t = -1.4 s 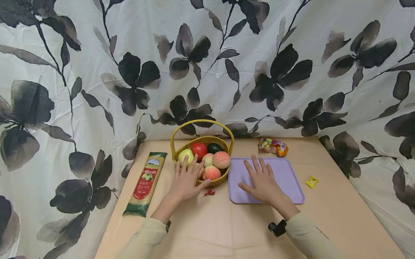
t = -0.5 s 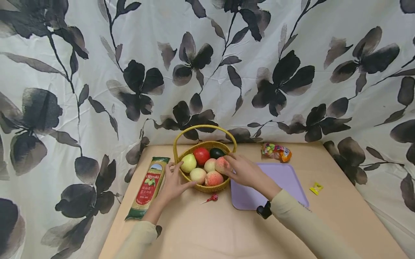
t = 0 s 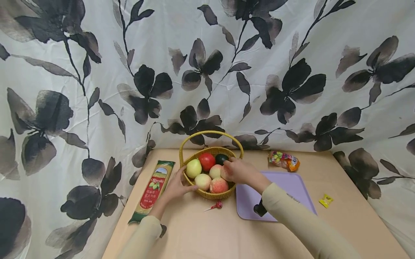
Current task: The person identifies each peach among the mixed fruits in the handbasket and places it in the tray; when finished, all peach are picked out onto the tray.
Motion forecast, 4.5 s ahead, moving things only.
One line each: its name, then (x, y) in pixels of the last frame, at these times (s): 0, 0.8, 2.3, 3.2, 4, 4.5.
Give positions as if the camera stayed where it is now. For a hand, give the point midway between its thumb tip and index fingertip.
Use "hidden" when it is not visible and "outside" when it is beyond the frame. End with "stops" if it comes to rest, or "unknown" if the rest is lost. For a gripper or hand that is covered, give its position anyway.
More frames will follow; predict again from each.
pink speckled peach: (228, 173) (233, 172) (246, 207) stops
right hand: (224, 171) (230, 173) (244, 209) (234, 190) (217, 170) (214, 172)

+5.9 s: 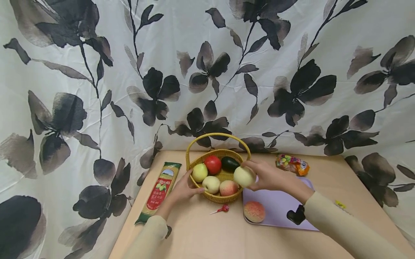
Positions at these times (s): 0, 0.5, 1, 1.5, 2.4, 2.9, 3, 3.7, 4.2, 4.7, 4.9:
pale yellow peach with pink blush: (244, 176) (268, 189) (279, 208) (275, 212) stops
rosy red peach: (229, 189) (229, 189) (229, 189) (229, 189) (229, 189) (229, 189) (229, 189) (229, 189) (228, 188) (230, 186) (228, 180)
right hand: (244, 179) (265, 192) (275, 212) (270, 218) (266, 217) (265, 213) (264, 209) (222, 182) (224, 190) (228, 186) (225, 183)

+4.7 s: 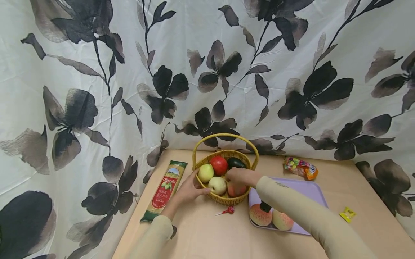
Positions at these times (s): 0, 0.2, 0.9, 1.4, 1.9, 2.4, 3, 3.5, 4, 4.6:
rosy red peach: (237, 188) (235, 182) (281, 182) (307, 211) (307, 221) stops
right hand: (235, 188) (233, 185) (275, 183) (302, 215) (302, 225) (298, 224) (296, 219) (260, 189) (226, 178) (217, 185)

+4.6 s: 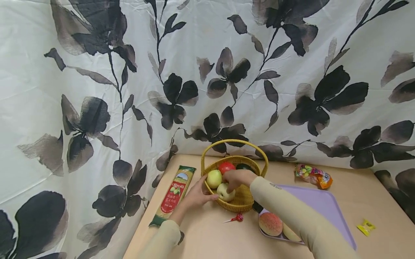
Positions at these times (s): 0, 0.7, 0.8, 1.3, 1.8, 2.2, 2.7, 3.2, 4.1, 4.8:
pale cream peach: (226, 191) (225, 193) (226, 193) (241, 186) (277, 189) (319, 204) (342, 229) (342, 234) stops
right hand: (226, 191) (223, 196) (225, 197) (240, 189) (274, 192) (317, 210) (341, 232) (337, 238) stops

